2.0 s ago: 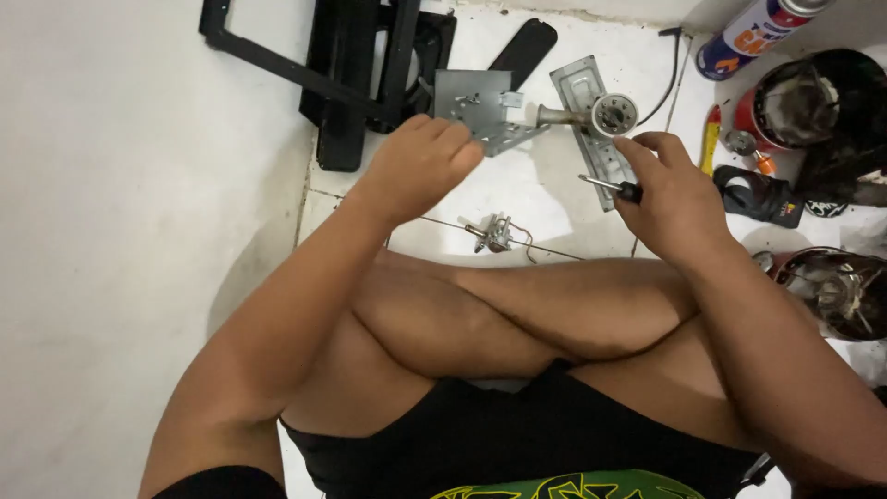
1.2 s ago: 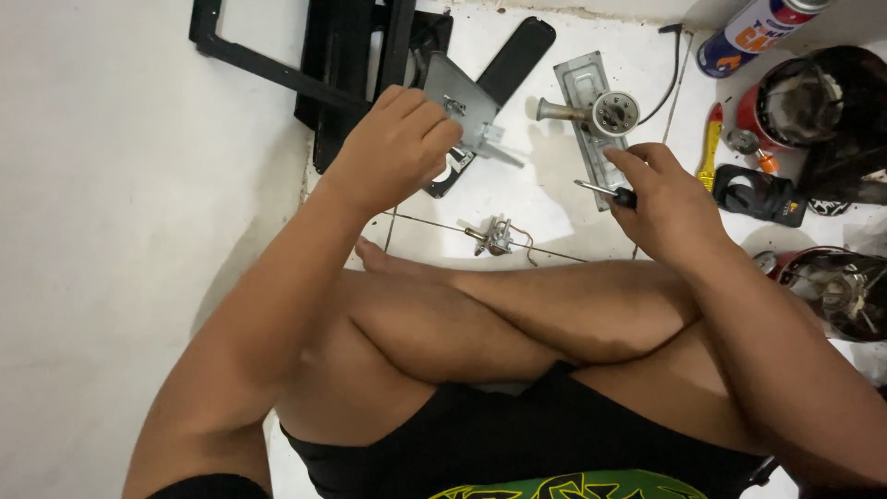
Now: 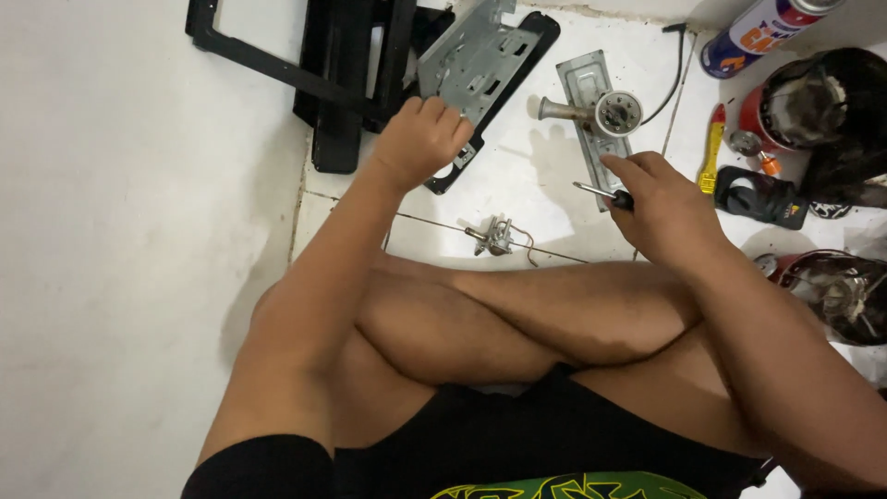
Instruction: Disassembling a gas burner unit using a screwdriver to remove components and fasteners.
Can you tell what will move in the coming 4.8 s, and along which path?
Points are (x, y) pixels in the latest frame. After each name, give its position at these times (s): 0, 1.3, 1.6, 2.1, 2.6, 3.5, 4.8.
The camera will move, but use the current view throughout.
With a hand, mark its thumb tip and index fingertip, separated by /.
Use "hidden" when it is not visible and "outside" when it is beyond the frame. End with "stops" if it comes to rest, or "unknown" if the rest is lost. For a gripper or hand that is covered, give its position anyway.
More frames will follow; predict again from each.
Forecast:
bent gray metal plate: (478, 62) (461, 67) stops
black-handled screwdriver: (618, 198) (621, 193) (620, 188) (663, 157) (545, 162) (532, 169) (563, 185)
metal gas valve with copper tube: (496, 237) (496, 237) (511, 236) (436, 180) (402, 167) (371, 169) (455, 207)
left hand: (453, 108)/(451, 132) (488, 219)/(500, 182) (494, 245)/(509, 222) (485, 203)/(483, 131) (416, 149)/(430, 121) (381, 150)/(395, 138) (480, 224)/(479, 152)
right hand: (615, 207)/(608, 160) (622, 205)/(613, 165) (615, 202)/(610, 165) (642, 174)/(646, 136) (537, 183)/(533, 146) (534, 185)/(535, 156) (537, 187)/(540, 172)

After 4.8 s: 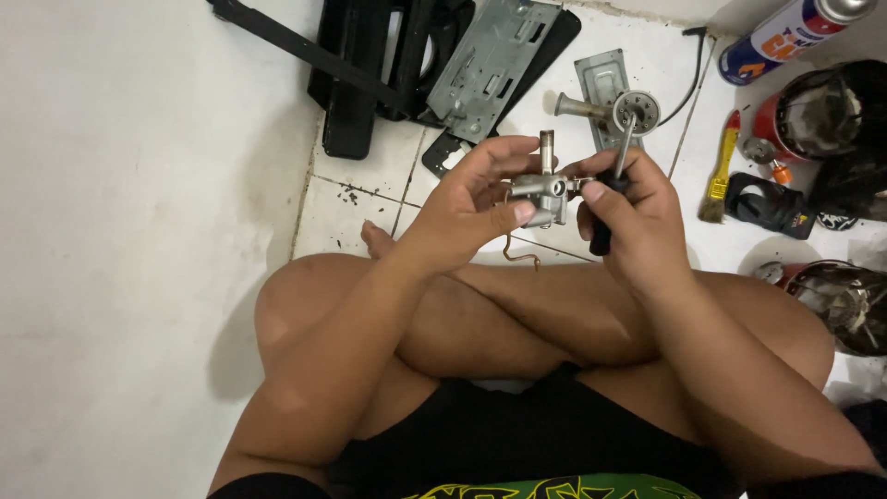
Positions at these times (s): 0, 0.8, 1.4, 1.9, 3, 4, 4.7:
black-handled screwdriver: (614, 182) (592, 200) (600, 181) (580, 196) (608, 162) (573, 199) (554, 194)
metal gas valve with copper tube: (541, 195) (497, 154) (511, 152) (522, 153) (491, 141) (469, 155) (480, 172)
left hand: (534, 216)/(533, 144) (483, 157)/(481, 114) (480, 172)/(499, 114) (527, 187)/(510, 126) (511, 172)/(483, 112) (441, 133)/(464, 117) (465, 142)/(466, 150)
right hand: (588, 183)/(590, 168) (559, 209)/(561, 184) (577, 174)/(576, 167) (568, 180)/(565, 177) (599, 178)/(610, 134) (576, 218)/(579, 183) (560, 211)/(558, 180)

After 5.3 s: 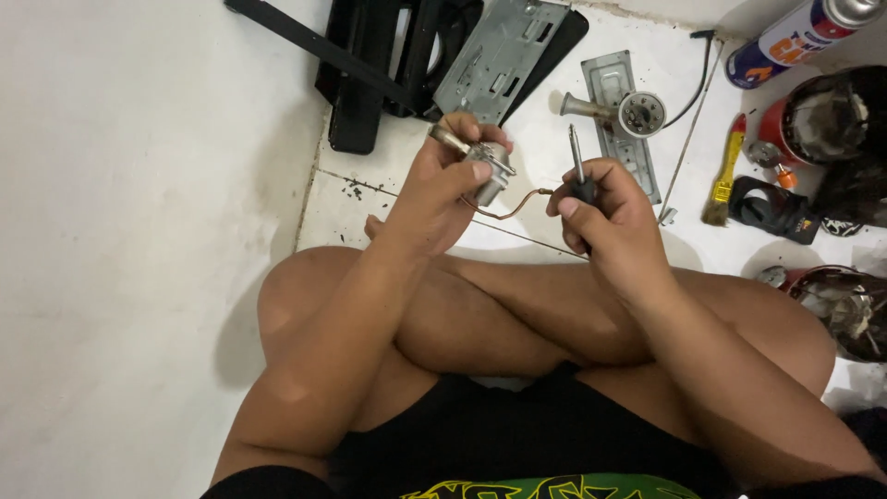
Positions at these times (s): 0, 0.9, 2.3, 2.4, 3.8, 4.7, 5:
black-handled screwdriver: (583, 187) (587, 198) (577, 210) (572, 219) (553, 241) (574, 215) (567, 193)
metal gas valve with copper tube: (485, 169) (523, 196) (507, 168) (502, 166) (479, 190) (478, 185) (540, 201)
left hand: (489, 167)/(469, 135) (506, 224)/(526, 154) (493, 165)/(506, 144) (488, 164)/(497, 139) (477, 136)/(482, 162) (472, 137)/(476, 153) (526, 166)/(531, 178)
right hand: (565, 204)/(572, 182) (552, 224)/(574, 195) (586, 238)/(583, 187) (580, 247)/(581, 208) (566, 263)/(555, 229) (593, 222)/(564, 204) (549, 226)/(551, 174)

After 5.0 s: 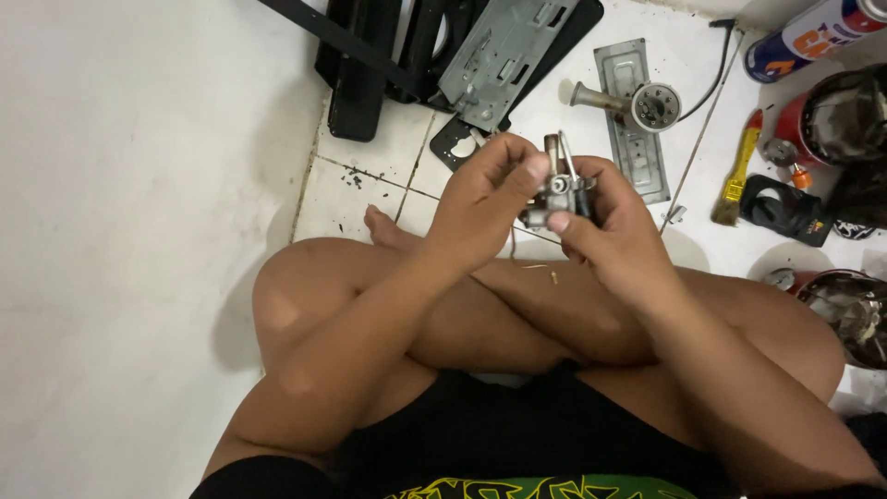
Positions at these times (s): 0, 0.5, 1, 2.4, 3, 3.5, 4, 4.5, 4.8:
black-handled screwdriver: (578, 190) (594, 203) (635, 199) (567, 208) (546, 218) (541, 222) (540, 227) (541, 229) (547, 234)
metal gas valve with copper tube: (550, 198) (572, 193) (601, 188) (506, 146) (481, 153) (476, 153) (476, 152) (478, 151) (487, 156)
left hand: (539, 162)/(542, 174) (576, 232)/(567, 126) (526, 195)/(556, 137) (465, 129)/(477, 140) (489, 150)/(466, 130) (501, 150)/(465, 132) (500, 148)/(464, 130) (501, 149)/(465, 129) (515, 158)/(474, 136)
right hand: (559, 223)/(561, 170) (592, 210)/(585, 168) (591, 213)/(626, 166) (557, 229)/(563, 182) (552, 234)/(538, 189) (546, 241)/(533, 193) (547, 243)/(533, 195) (549, 245)/(534, 197) (558, 236)/(526, 202)

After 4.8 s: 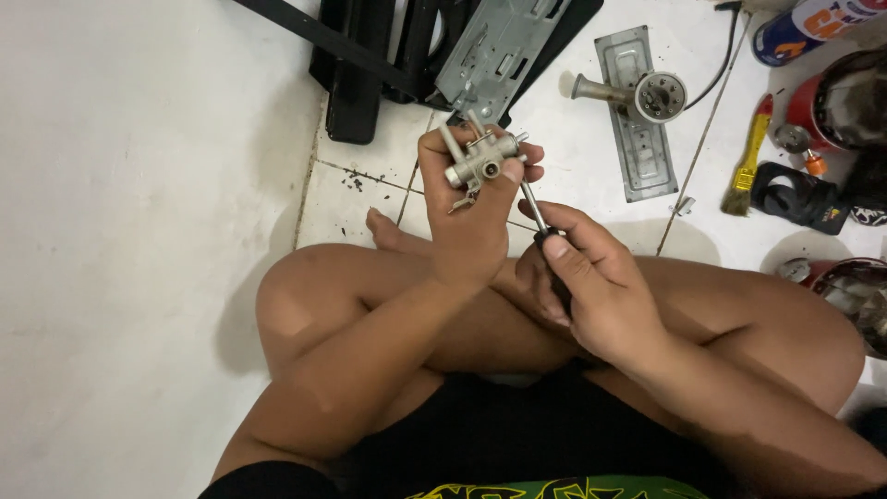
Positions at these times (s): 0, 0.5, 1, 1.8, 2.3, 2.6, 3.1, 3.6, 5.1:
black-handled screwdriver: (546, 236) (550, 214) (531, 186) (602, 200) (587, 209) (594, 206) (578, 223) (571, 230) (549, 227)
metal gas valve with copper tube: (482, 158) (486, 151) (475, 146) (543, 180) (534, 159) (488, 142) (480, 169) (478, 190) (481, 200)
left hand: (511, 159)/(468, 137) (512, 146)/(474, 131) (501, 140)/(463, 131) (568, 209)/(521, 174) (536, 197)/(530, 114) (492, 174)/(497, 91) (463, 135)/(473, 129) (469, 146)/(472, 148) (475, 180)/(494, 175)
right hand: (558, 237)/(524, 203) (545, 223)/(528, 184) (537, 199)/(525, 160) (572, 217)/(583, 189) (551, 231)/(571, 191) (596, 243)/(623, 183) (600, 263)/(592, 217) (595, 260)/(584, 221) (557, 245)/(549, 217)

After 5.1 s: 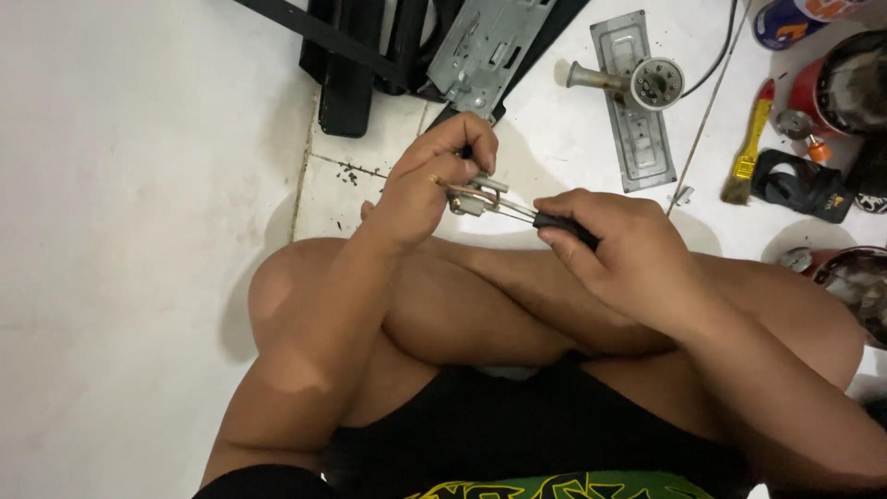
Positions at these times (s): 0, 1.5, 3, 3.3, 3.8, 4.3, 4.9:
black-handled screwdriver: (543, 220) (531, 240) (594, 206) (592, 202) (576, 193) (579, 187) (597, 194)
metal gas valve with copper tube: (473, 194) (479, 213) (507, 200) (504, 203) (497, 201) (484, 171) (530, 201)
left hand: (466, 173)/(486, 168) (476, 199)/(493, 195) (538, 201)/(544, 171) (543, 197)/(549, 169) (520, 173)/(529, 150) (464, 157)/(483, 124) (562, 268)/(555, 132)
right hand: (551, 239)/(543, 210) (528, 252)/(506, 235) (589, 210)/(565, 202) (591, 205)/(557, 197) (588, 196)/(552, 186) (573, 202)/(564, 175) (544, 239)/(583, 179)

